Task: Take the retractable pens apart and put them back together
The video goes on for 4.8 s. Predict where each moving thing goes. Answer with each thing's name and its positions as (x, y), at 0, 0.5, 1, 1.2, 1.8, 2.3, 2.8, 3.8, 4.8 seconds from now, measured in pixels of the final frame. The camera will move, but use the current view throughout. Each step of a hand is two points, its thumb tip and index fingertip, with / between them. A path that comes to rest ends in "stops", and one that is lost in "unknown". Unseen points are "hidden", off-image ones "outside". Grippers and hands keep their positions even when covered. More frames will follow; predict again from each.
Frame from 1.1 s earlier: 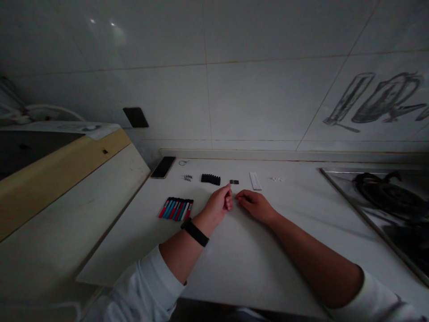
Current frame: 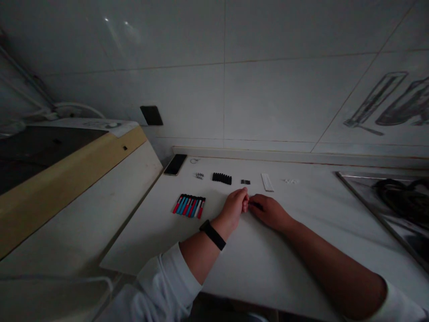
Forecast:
red pen barrel: (201, 208) (201, 208) (201, 208) (201, 208) (233, 217) (245, 203) (247, 192) (249, 198) (256, 210)
left hand: (248, 188)/(247, 201) (250, 189)/(249, 202) (228, 194)/(224, 194) (204, 202)/(200, 200) (235, 210)/(235, 209) (241, 206)/(248, 202) (245, 191)/(243, 187) (249, 200)/(249, 201) (196, 174)/(199, 171)
right hand: (252, 207)/(247, 208) (252, 207)/(247, 208) (251, 205)/(246, 206) (250, 205)/(246, 206) (250, 205)/(244, 202) (251, 208)/(245, 206) (251, 199)/(250, 195) (254, 205)/(250, 200) (250, 211)/(253, 210)

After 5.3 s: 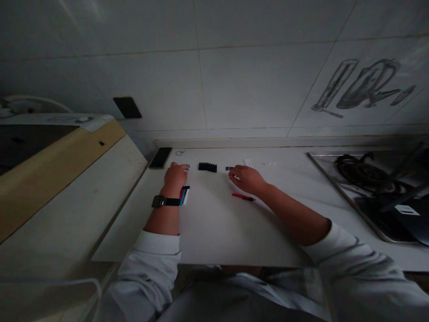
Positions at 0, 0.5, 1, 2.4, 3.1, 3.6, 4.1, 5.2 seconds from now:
black pen grip section: (216, 168) (216, 168) (216, 168) (231, 175) stops
silver pen tip: hidden hidden (199, 165) (225, 176) stops
left hand: (186, 172)/(188, 167) (193, 173)/(194, 173) (199, 167)/(199, 167) (226, 178)/(225, 176) (226, 176)/(227, 176) (226, 177)/(226, 179) (224, 176)/(225, 175) (225, 175)/(224, 179)
right hand: (231, 177)/(230, 178) (221, 169)/(216, 170) (219, 169)/(216, 169) (234, 178)/(234, 176) (234, 178)/(234, 176) stops

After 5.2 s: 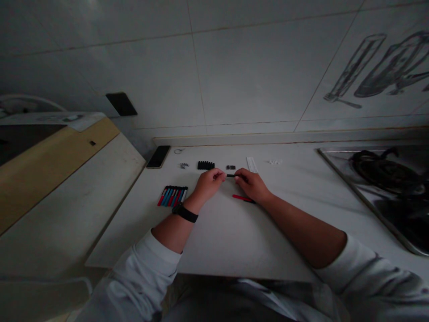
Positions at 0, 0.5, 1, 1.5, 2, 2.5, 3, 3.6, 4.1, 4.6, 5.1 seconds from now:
white pen refill: hidden hidden hidden hidden hidden (242, 173) (243, 170) (242, 174) (258, 165) (260, 170) (259, 177)
left hand: (225, 175)/(224, 179) (226, 176)/(226, 178) (229, 182)/(229, 182) (226, 178)/(226, 180) (227, 179)/(226, 180) (228, 180)/(228, 180) stops
right hand: (235, 179)/(235, 179) (236, 177)/(235, 181) (234, 182)/(231, 178) (239, 170)/(234, 167) (241, 171)/(238, 172) (239, 173)/(236, 173) (240, 172)/(240, 173) (237, 175)/(236, 175) (255, 164)/(250, 162) (262, 172)/(257, 170) (259, 179)/(256, 180)

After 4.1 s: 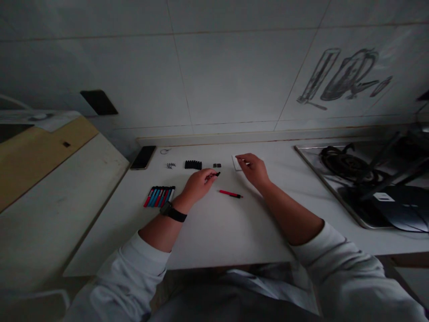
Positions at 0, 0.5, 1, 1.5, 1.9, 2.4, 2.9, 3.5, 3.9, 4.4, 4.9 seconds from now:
white pen refill: (243, 162) (245, 167) (244, 173) (248, 174) (241, 175) (230, 175) (229, 176) (230, 175) (230, 176) hidden hidden
right hand: (239, 162)/(235, 159) (247, 169)/(242, 167) (244, 175)/(241, 176) (247, 175)/(244, 175) (239, 181)/(238, 183) (230, 175)/(227, 176) (228, 177)/(224, 177) (226, 176)/(222, 174) (228, 176)/(223, 173) (233, 164)/(226, 167) (224, 193)/(226, 192)

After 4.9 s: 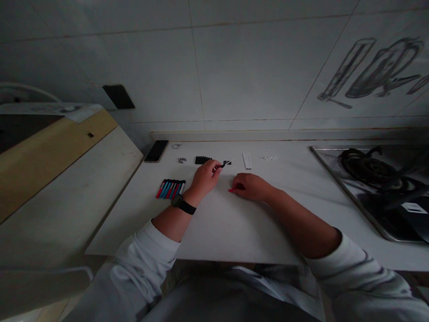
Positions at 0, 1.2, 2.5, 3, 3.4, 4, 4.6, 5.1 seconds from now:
red pen barrel: (234, 190) (240, 175) stops
black pen grip section: (221, 166) (227, 172) stops
left hand: (219, 169)/(221, 168) (225, 174)/(227, 172) (225, 174)/(224, 170) (223, 172)/(223, 173) (224, 173)/(223, 172) (223, 172)/(222, 177) stops
right hand: (233, 190)/(235, 189) (237, 174)/(235, 174) stops

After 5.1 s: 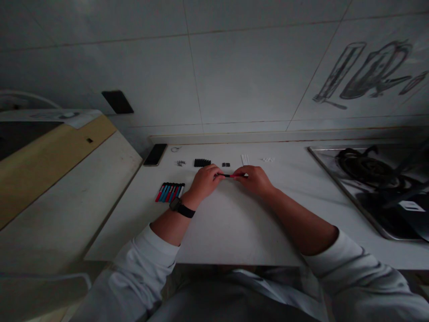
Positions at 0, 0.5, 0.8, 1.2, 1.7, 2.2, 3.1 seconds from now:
red pen barrel: (239, 176) (238, 166) (245, 169) (250, 166) (256, 163) (268, 155) hidden
black pen grip section: (227, 175) (226, 171) (242, 182) (248, 179) (252, 176) (263, 167) hidden
silver pen tip: hidden (221, 174) (241, 189) (246, 186) (251, 182) (260, 174) hidden
right hand: (236, 177)/(233, 178) (244, 163)/(246, 162) (247, 161)/(249, 156) (251, 158)/(253, 155) (258, 154)/(260, 151) (273, 147)/(276, 145) unknown

